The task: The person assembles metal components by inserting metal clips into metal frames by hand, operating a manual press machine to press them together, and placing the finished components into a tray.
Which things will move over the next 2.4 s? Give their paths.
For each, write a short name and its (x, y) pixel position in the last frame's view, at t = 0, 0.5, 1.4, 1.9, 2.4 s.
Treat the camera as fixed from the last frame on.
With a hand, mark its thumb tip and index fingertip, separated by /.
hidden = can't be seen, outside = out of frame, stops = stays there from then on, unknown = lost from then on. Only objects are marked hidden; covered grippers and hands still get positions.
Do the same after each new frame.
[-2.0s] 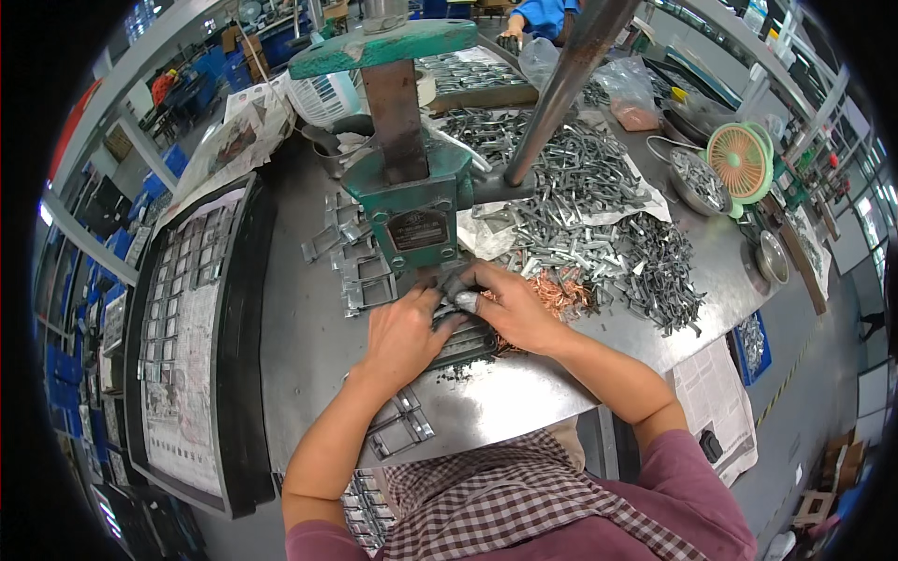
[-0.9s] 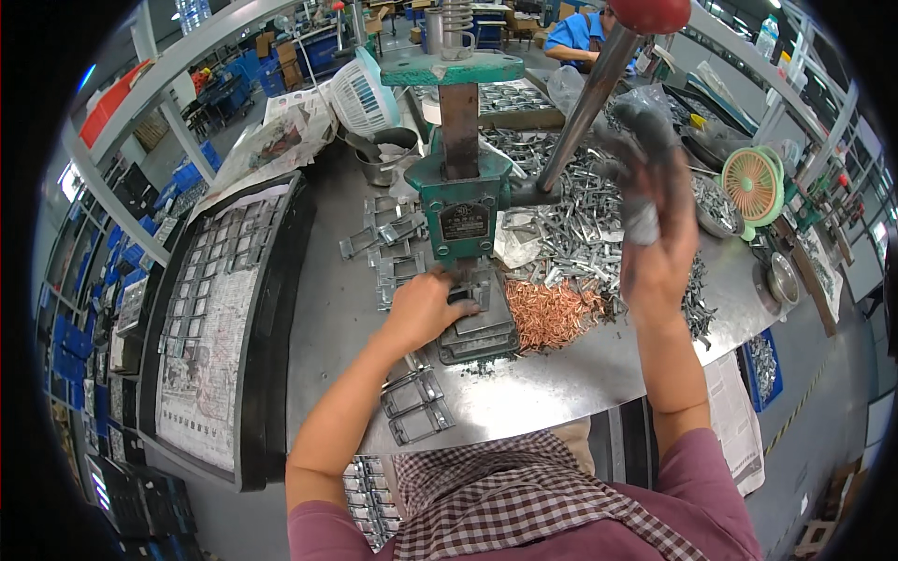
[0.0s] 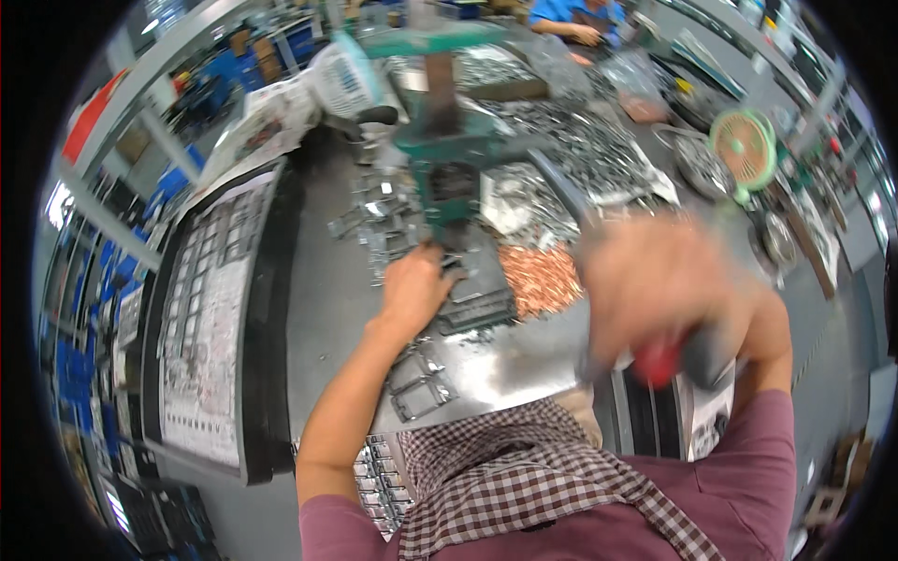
steel press lever with red ball knob: (586, 224) (487, 40) stops
rectangular metal buckle frame: (449, 264) (462, 330) (496, 337) (494, 323) (486, 323)
left hand: (458, 279)/(438, 257) (443, 324)/(476, 284) (497, 331)/(490, 313) (515, 338)/(478, 315) (501, 342)/(467, 322)
right hand: (634, 372)/(599, 333) (627, 269)/(629, 261) (542, 346)/(541, 317) (527, 339)/(521, 323) (515, 338)/(507, 325)

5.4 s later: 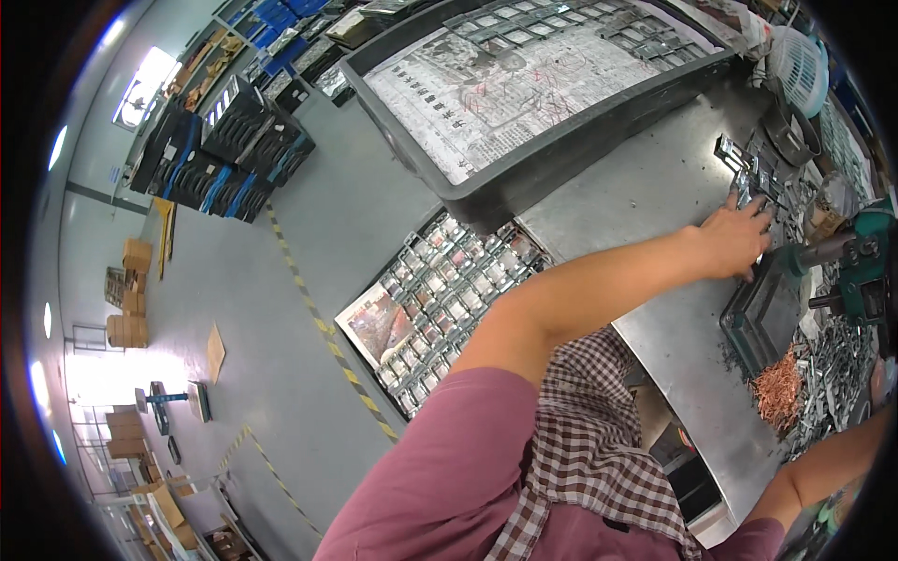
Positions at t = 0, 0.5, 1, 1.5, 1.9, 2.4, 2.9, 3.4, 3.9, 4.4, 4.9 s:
rectangular metal buckle frame: (744, 232) (744, 232) (744, 232) (740, 227) (759, 319) (757, 400) (748, 421) (774, 352) (749, 372) (742, 407) (744, 419)
left hand: (743, 274)/(754, 248) (427, 261)/(425, 248) (466, 310)/(474, 295) (721, 228)/(725, 215) (761, 289)/(753, 295) (747, 399)/(759, 386) (747, 416)/(757, 407) (769, 335)/(773, 326) (751, 362)/(759, 361) (744, 386)/(748, 387) (757, 383)/(750, 400)

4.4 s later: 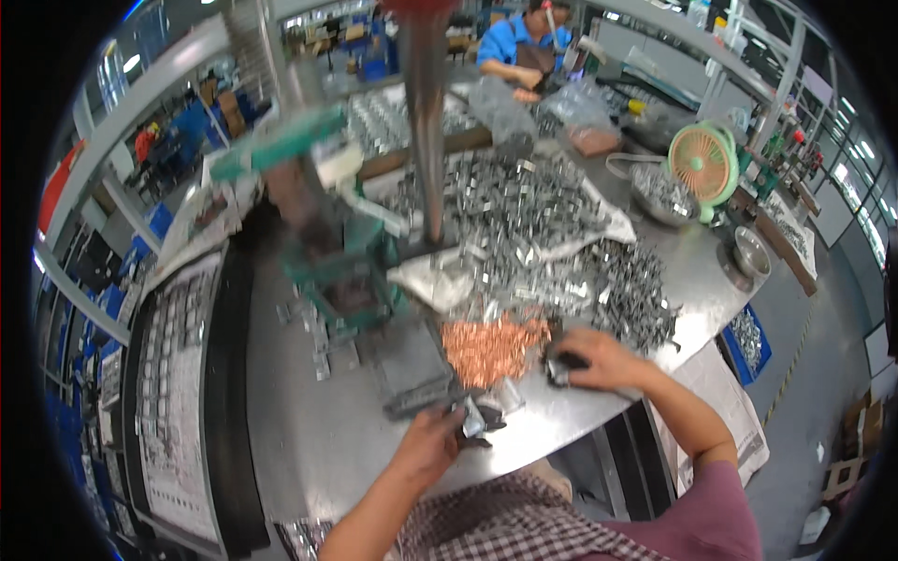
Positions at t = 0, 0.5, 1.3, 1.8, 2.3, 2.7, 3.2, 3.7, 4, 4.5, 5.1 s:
rectangular metal buckle frame: (488, 408) (486, 426) (446, 410) (444, 433) (442, 412) (462, 452) (430, 423) (423, 409) (433, 412) (425, 380) (411, 360)
left hand: (463, 407)/(476, 392) (455, 404)/(480, 403) (443, 422)/(447, 398) (455, 423)/(458, 404) (447, 414)/(432, 376) (423, 431)/(446, 394) (439, 407)/(441, 410) (420, 388)/(425, 368) (425, 392)/(428, 367) (407, 379)/(402, 336) (422, 374)/(397, 350)
right hand: (566, 380)/(555, 353) (507, 432)/(485, 406) (511, 272)/(507, 259) (461, 450)/(433, 415) (475, 430)/(445, 392) (487, 461)/(450, 426) (483, 345)/(469, 331) (488, 362)/(486, 349) (465, 405)/(459, 385) (465, 383)/(465, 367) (434, 357)/(425, 339)

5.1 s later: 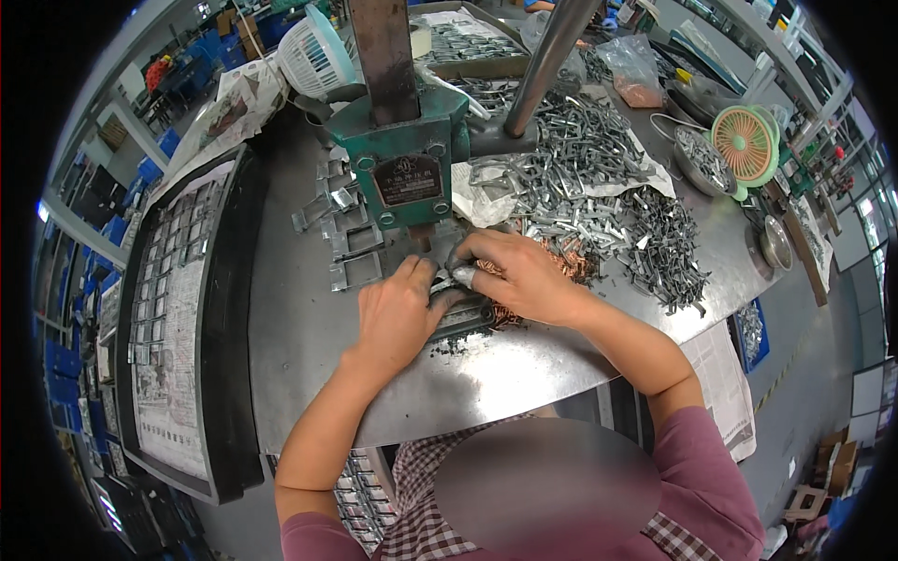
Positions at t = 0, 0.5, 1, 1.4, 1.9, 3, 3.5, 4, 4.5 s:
steel press lever with red ball knob: (550, 59) (550, 59) (550, 59) (616, 143) (526, 24) stops
rectangular metal buckle frame: (443, 280) (445, 278) (426, 259) (417, 254) (420, 273) (457, 364) (459, 356) (476, 359) (470, 353)
left hand: (452, 297)/(428, 268) (448, 289)/(430, 265) (437, 268)/(419, 248) (435, 264)/(411, 244) (427, 284)/(406, 262) (451, 328)/(459, 335) (468, 332)/(469, 335) (487, 375)/(456, 349) (485, 369)/(448, 346)
right hand: (472, 278)/(464, 258) (469, 271)/(453, 257) (723, 104)/(705, 29) (842, 308)/(637, 221) (703, 97)/(668, 14) (574, 350)/(587, 329) (602, 341)/(600, 333) (515, 370)/(497, 353) (498, 361)/(482, 339)

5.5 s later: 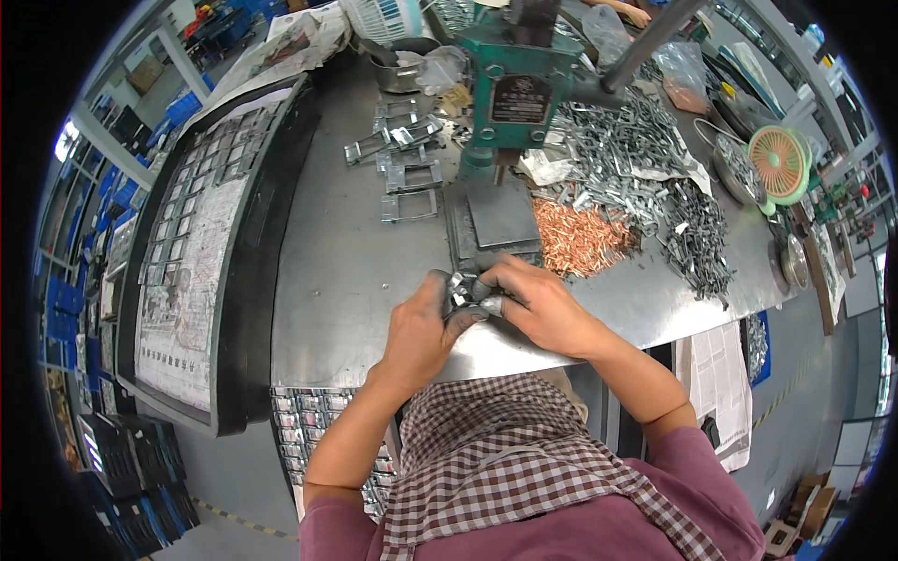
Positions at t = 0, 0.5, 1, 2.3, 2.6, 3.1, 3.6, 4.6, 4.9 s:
rectangular metal buckle frame: (466, 292) (443, 288) (416, 291) stops
rectangular metal buckle frame: (411, 206) (411, 206) (386, 204) (517, 297) (526, 296) (533, 285) (506, 288) (550, 323) (551, 327)
left hand: (480, 310)/(448, 289) (441, 277)/(424, 279) (376, 213)/(369, 202) (513, 304)/(524, 276) (519, 299)/(534, 272) (517, 290)/(527, 274) (497, 311)/(509, 278) (524, 291)/(544, 294) (555, 318)/(559, 304)
right hand: (501, 306)/(485, 287) (469, 303)/(459, 260) (591, 278)/(589, 259) (541, 305)/(540, 282) (546, 298)/(550, 279) (587, 215)/(582, 199) (623, 282)/(622, 255) (574, 334)/(566, 298) (580, 331)/(566, 296)

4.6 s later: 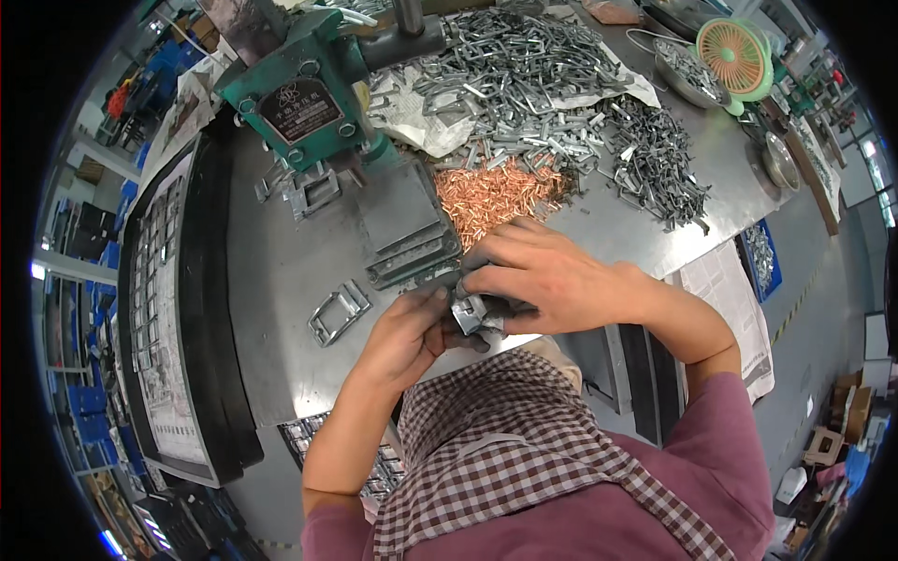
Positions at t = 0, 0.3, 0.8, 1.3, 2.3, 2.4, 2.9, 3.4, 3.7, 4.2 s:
rectangular metal buckle frame: (477, 313) (479, 317) (452, 281) (442, 276) (421, 301) (428, 305) (481, 336) (394, 293) (401, 295) (410, 302)
left hand: (437, 287)/(466, 280) (477, 308)/(487, 287) (442, 298)/(447, 273) (445, 271)/(450, 252) (436, 307)/(406, 253) (437, 315)/(405, 258) (466, 315)/(483, 303) (387, 263)/(408, 266) (393, 265)/(404, 240) (393, 276)/(394, 242)
right hand: (503, 321)/(476, 287) (509, 315)/(478, 283) (494, 95)/(499, 82) (463, 265)/(451, 210) (464, 319)/(423, 281) (466, 327)/(427, 291) (500, 355)/(448, 307) (511, 197)/(502, 183) (500, 207)/(496, 197) (443, 299)/(438, 278)

